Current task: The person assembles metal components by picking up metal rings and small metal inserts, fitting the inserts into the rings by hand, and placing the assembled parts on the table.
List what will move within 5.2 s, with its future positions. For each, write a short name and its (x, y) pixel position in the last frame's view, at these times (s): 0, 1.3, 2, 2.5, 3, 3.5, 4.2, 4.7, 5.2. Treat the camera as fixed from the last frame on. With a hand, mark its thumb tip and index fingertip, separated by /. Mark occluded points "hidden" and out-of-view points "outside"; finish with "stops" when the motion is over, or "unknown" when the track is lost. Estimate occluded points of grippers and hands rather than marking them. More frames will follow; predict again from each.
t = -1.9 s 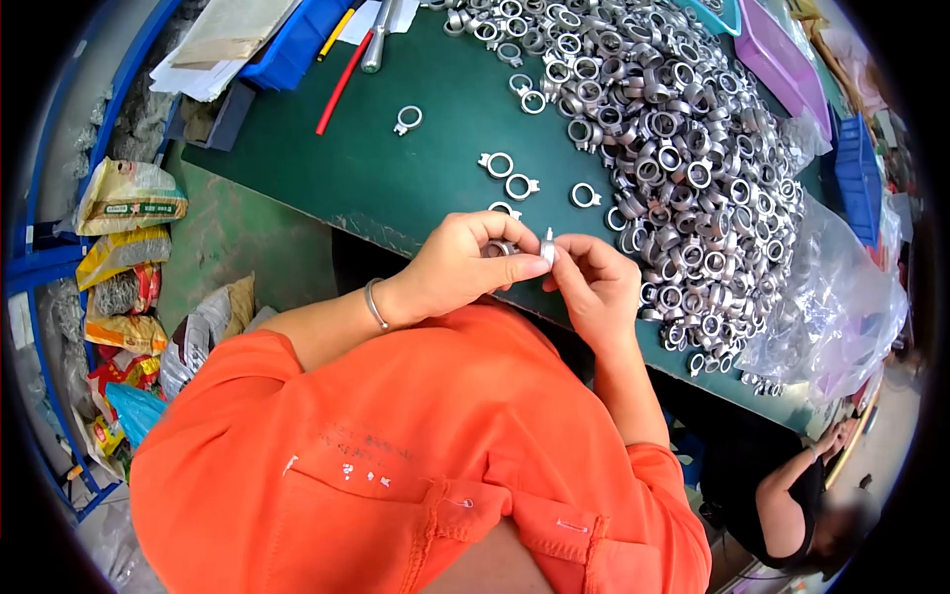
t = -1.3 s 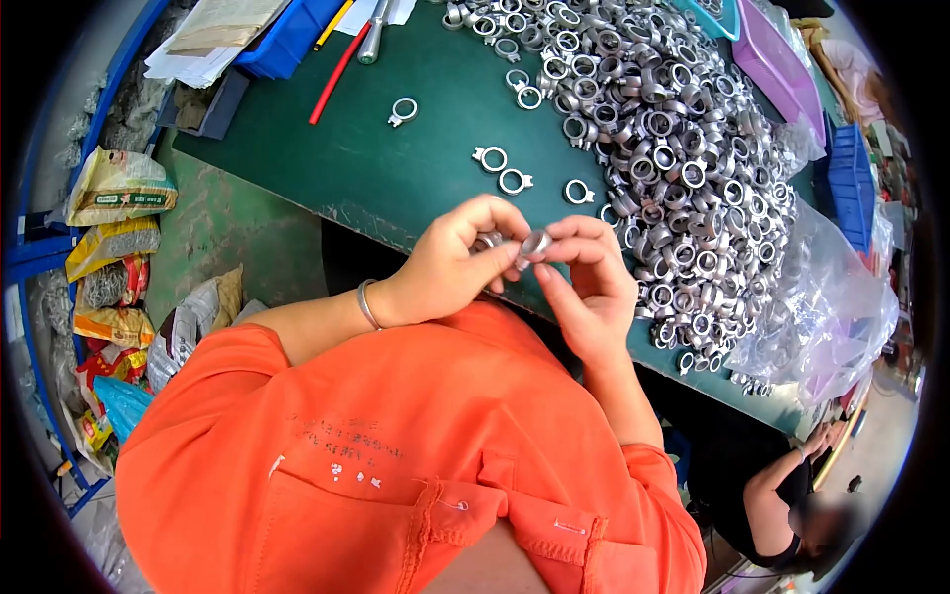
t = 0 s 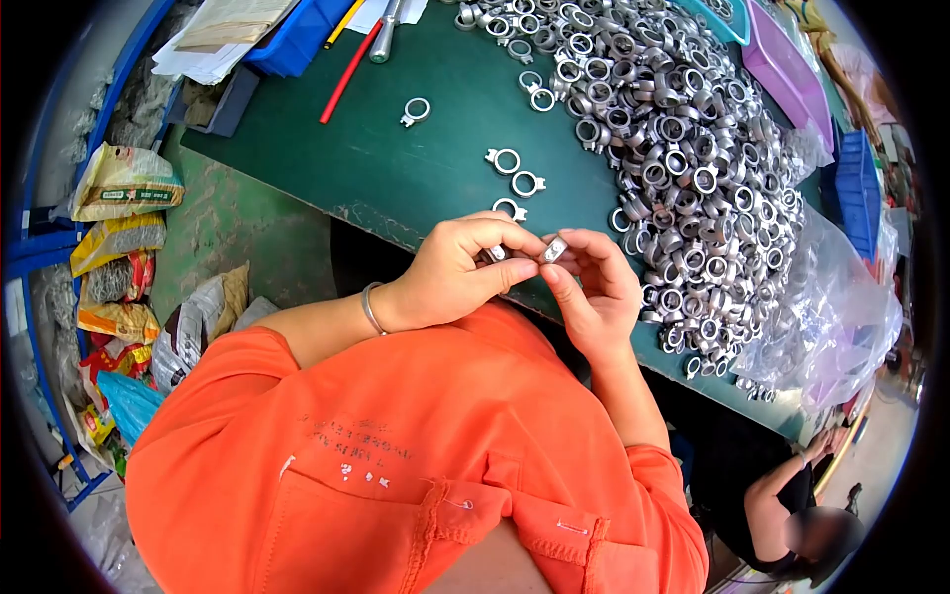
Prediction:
bunch of silver metal rings: (494, 254) (489, 238) (456, 283) hidden hidden hidden hidden hidden hidden
silver metal ring with tab: (525, 184) (538, 233) hidden hidden hidden hidden hidden hidden hidden
silver metal ring with tab: (508, 209) (508, 209) (508, 209) (518, 242) (539, 263) (547, 267) (520, 232) (503, 221) (481, 221)
silver metal ring with tab: (505, 160) (505, 160) (505, 160) (505, 160) (505, 160) (505, 160) (505, 160) (528, 185) (546, 231)
left hand: (532, 268)/(541, 257) (524, 248)/(525, 247) (472, 234)/(495, 256) (471, 230)/(487, 235) (432, 312)/(434, 306) (527, 276)/(530, 275) (511, 247)/(527, 203) (489, 240)/(507, 187) (507, 234)/(509, 223)
right hand: (543, 270)/(559, 233) (543, 251)/(552, 232) (511, 263)/(520, 245) (519, 261)/(537, 249) (538, 284)/(570, 268) (587, 249)/(567, 244) (537, 247)/(558, 208) (533, 204)/(539, 194) (550, 249)/(549, 241)

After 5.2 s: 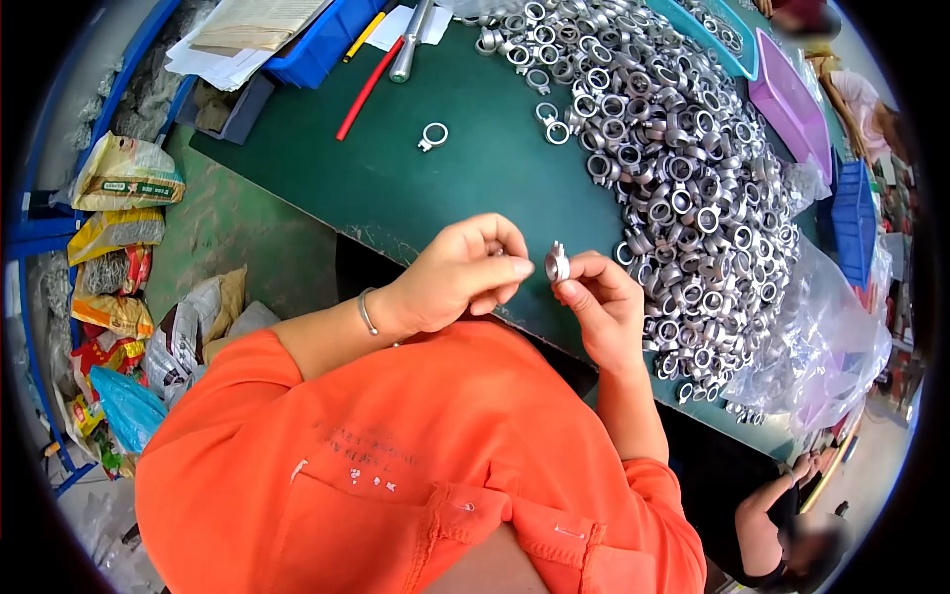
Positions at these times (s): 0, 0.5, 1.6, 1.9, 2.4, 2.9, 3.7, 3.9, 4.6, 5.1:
silver metal ring with tab: (497, 254) (497, 275) hidden hidden hidden hidden hidden hidden hidden hidden
silver metal ring with tab: (557, 264) (552, 272) (480, 237) (497, 267) hidden hidden hidden hidden hidden hidden
silver metal ring with tab: (433, 135) (433, 135) (526, 233) (549, 267) (504, 290) hidden hidden hidden hidden hidden
silver metal ring with tab: hidden hidden hidden hidden hidden (593, 273) (575, 300) (578, 300) (581, 294) (541, 274)
silver metal ring with tab: hidden hidden hidden hidden hidden hidden (636, 282) (636, 282) (636, 282) (605, 282)
left hand: (522, 269)/(523, 258) (537, 289)/(537, 282) (509, 234)/(513, 234) (533, 280)/(535, 271) (516, 256)/(536, 271) (479, 262)/(494, 267) (557, 308)/(564, 291) (559, 307)/(567, 293) (562, 294)/(576, 270) (562, 286)/(566, 283)
right hand: (561, 283)/(560, 275) (579, 267)/(569, 249) (524, 254)/(530, 247) (569, 263)/(563, 256) (533, 323)/(536, 311) (596, 288)/(604, 283) (577, 320)/(580, 312) (581, 317)/(585, 312) (577, 309)/(597, 301) (596, 302)/(608, 295)

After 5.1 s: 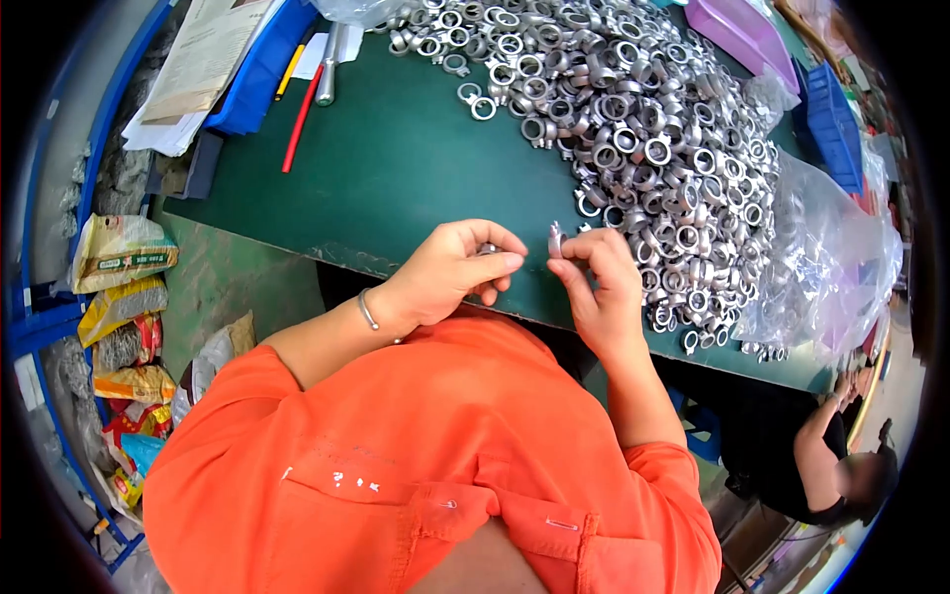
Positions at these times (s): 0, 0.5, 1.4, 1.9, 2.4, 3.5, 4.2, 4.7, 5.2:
silver metal ring with tab: (555, 242) (532, 251) hidden hidden hidden hidden hidden hidden hidden
silver metal ring with tab: hidden hidden (528, 264) (533, 259) (546, 258) hidden hidden hidden hidden
silver metal ring with tab: hidden hidden hidden hidden hidden (583, 237) (540, 279) (495, 287) (487, 272)
left hand: (512, 257)/(518, 253) (520, 263)/(519, 262) (514, 244)/(522, 268) (520, 271)/(519, 265) (519, 265)/(519, 271) (517, 278)/(519, 277) (521, 289)/(522, 286) (514, 274)/(515, 280) (509, 273)/(511, 273)
right hand: (555, 265)/(564, 255) (535, 268)/(541, 248) (513, 286)/(533, 274) (570, 246)/(545, 243) (546, 276)/(561, 247) (582, 255)/(588, 248) (559, 261)/(537, 252) (576, 261)/(580, 249) (610, 268)/(614, 247)

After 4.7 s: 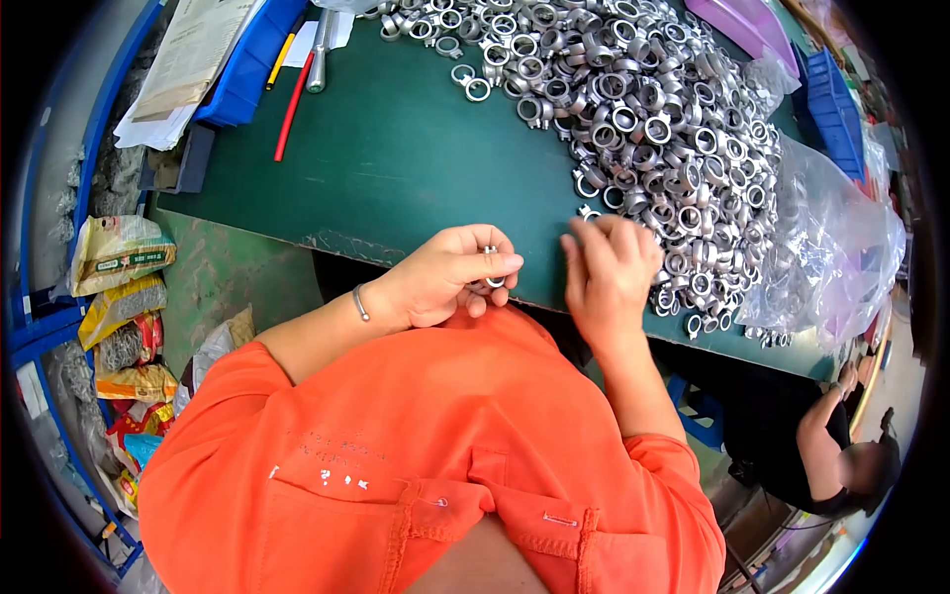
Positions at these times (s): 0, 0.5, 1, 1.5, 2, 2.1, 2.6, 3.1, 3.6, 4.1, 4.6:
silver metal ring with tab: (493, 270) (484, 255) (484, 246) (479, 240) (452, 204) (453, 205) (452, 208) (443, 215) (468, 255) (461, 242) (463, 271)
silver metal ring with tab: (591, 218) (594, 228) (534, 237) (534, 240) hidden hidden hidden hidden hidden hidden hidden
silver metal ring with tab: hidden hidden hidden hidden hidden hidden hidden (493, 196) (518, 235) (530, 216) (489, 263)
left hand: (512, 257)/(513, 263) (507, 256)/(509, 256) (511, 236)/(516, 247) (516, 248)/(510, 251) (483, 196)/(485, 204) (479, 200)/(483, 206) (480, 204)/(484, 211) (470, 200)/(485, 211) (502, 255)/(501, 245) (497, 235)/(503, 245) (486, 233)/(510, 240)
right hand: (576, 243)/(580, 230) (611, 250)/(615, 227) (539, 261)/(575, 242) (543, 253)/(555, 213) outside outside (631, 9)/(630, 1) (497, 218)/(501, 205) (545, 215)/(520, 212) (533, 245)/(569, 195) (530, 299)/(516, 289)

